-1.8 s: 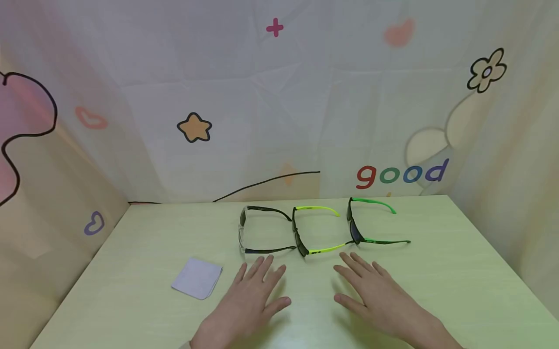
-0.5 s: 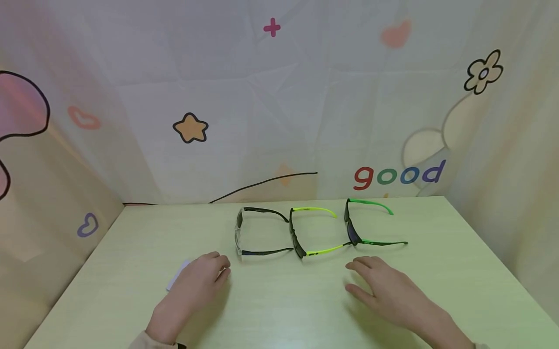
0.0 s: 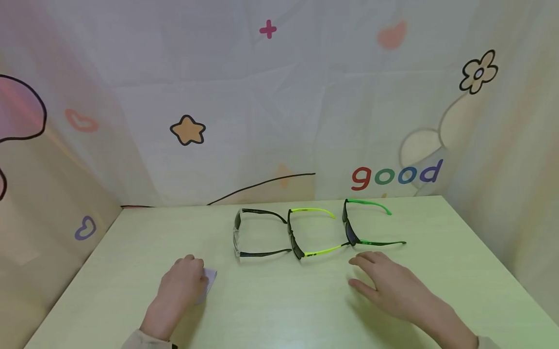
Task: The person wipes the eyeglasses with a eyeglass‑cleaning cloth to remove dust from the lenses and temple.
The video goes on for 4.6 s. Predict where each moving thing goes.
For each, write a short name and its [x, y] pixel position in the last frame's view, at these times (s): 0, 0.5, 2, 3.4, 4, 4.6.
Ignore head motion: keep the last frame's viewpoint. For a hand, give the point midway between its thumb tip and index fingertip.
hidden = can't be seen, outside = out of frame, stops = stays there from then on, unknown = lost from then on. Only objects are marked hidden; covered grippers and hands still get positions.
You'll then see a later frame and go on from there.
pale lavender cleaning cloth: [208, 281] [210, 277] [215, 286] [232, 283] [235, 274] [238, 274]
black sunglasses with green temples: [348, 223] [348, 223] [348, 223] [347, 221] [348, 212] [343, 211]
left hand: [210, 272] [213, 275] [225, 274] [240, 268] [242, 262] [243, 262]
right hand: [347, 267] [353, 258] [358, 242] [357, 238] [358, 228] [359, 223]

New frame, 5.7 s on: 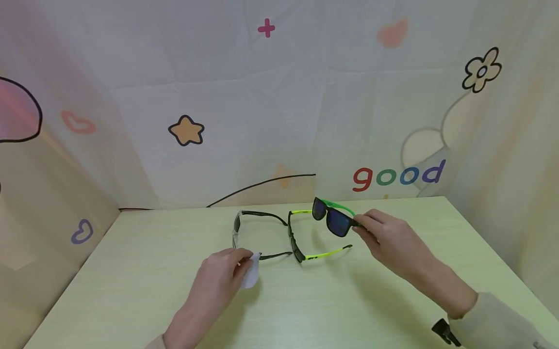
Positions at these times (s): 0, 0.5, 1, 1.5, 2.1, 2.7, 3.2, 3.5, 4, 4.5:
pale lavender cleaning cloth: [251, 272] [264, 263] [283, 257] [296, 252] [305, 238] [305, 228] [306, 229] [313, 238] [304, 238] [302, 236]
black sunglasses with green temples: [328, 212] [313, 220] [302, 230] [289, 228] [297, 211] [291, 207] [289, 210] [282, 219] [291, 213] [318, 226]
left hand: [256, 256] [268, 248] [284, 243] [295, 240] [308, 244] [306, 238] [309, 244] [318, 252] [308, 250] [308, 248]
right hand: [347, 224] [338, 234] [325, 242] [315, 248] [321, 238] [324, 234] [322, 231] [327, 232] [328, 229] [330, 228]

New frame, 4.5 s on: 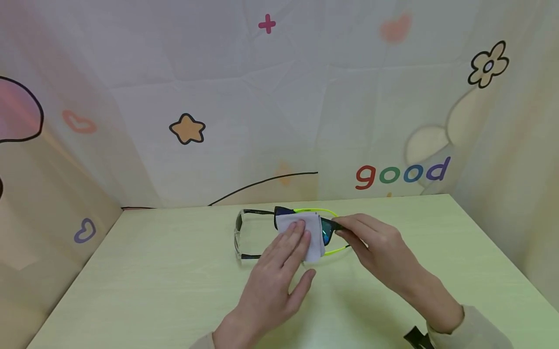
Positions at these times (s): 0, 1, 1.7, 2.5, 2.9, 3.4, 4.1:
black sunglasses with green temples: [321, 225] [287, 222] [323, 237] [285, 228] [310, 222] [320, 238] [282, 228]
left hand: [310, 247] [315, 253] [311, 247] [320, 260] [311, 254] [306, 245] [321, 256]

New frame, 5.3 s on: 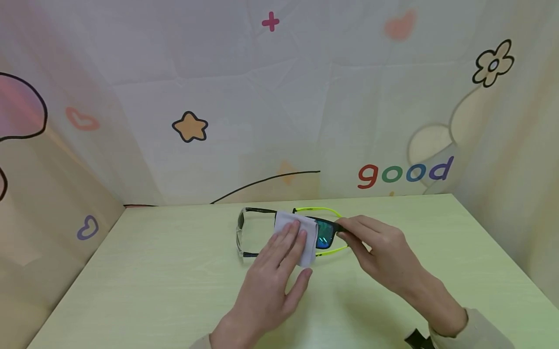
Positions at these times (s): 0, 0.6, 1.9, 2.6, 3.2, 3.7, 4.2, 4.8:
pale lavender cleaning cloth: [299, 236] [286, 233] [290, 232] [284, 232] [283, 232] [287, 232] [285, 230] [280, 226]
black sunglasses with green temples: [321, 231] [303, 224] [310, 227] [308, 224] stops
left hand: [307, 246] [293, 238] [300, 242] [291, 237] [293, 239] [299, 241] [296, 238] [289, 233]

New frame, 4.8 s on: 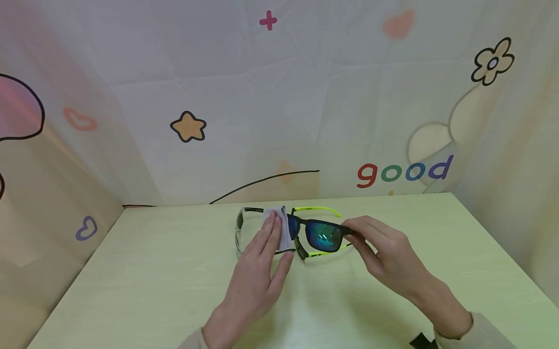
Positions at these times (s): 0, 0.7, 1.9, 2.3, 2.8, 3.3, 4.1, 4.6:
pale lavender cleaning cloth: [279, 226] [287, 228] [299, 263] [299, 261] [300, 262] [302, 261] [295, 256] [294, 254]
black sunglasses with green temples: [304, 225] [308, 235] [311, 260] [311, 258] [311, 260] [312, 260] [308, 253] [309, 254]
left hand: [287, 232] [298, 237] [303, 257] [300, 257] [301, 258] [300, 258] [295, 257] [295, 256]
right hand: [341, 231] [338, 234] [335, 242] [342, 238] [333, 245] [330, 246] [328, 249] [328, 252]

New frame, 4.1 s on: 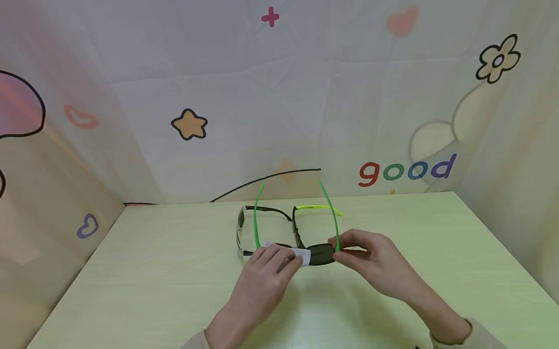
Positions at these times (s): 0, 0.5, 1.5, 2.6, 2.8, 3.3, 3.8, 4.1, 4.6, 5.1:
pale lavender cleaning cloth: [297, 255] [295, 253] [295, 243] [293, 239] [293, 237] [296, 235] [297, 235] [295, 238] [295, 241] [297, 235]
black sunglasses with green temples: [310, 252] [310, 253] [302, 243] [300, 239] [297, 240] [294, 242] stops
left hand: [296, 256] [296, 255] [305, 252] [309, 252] stops

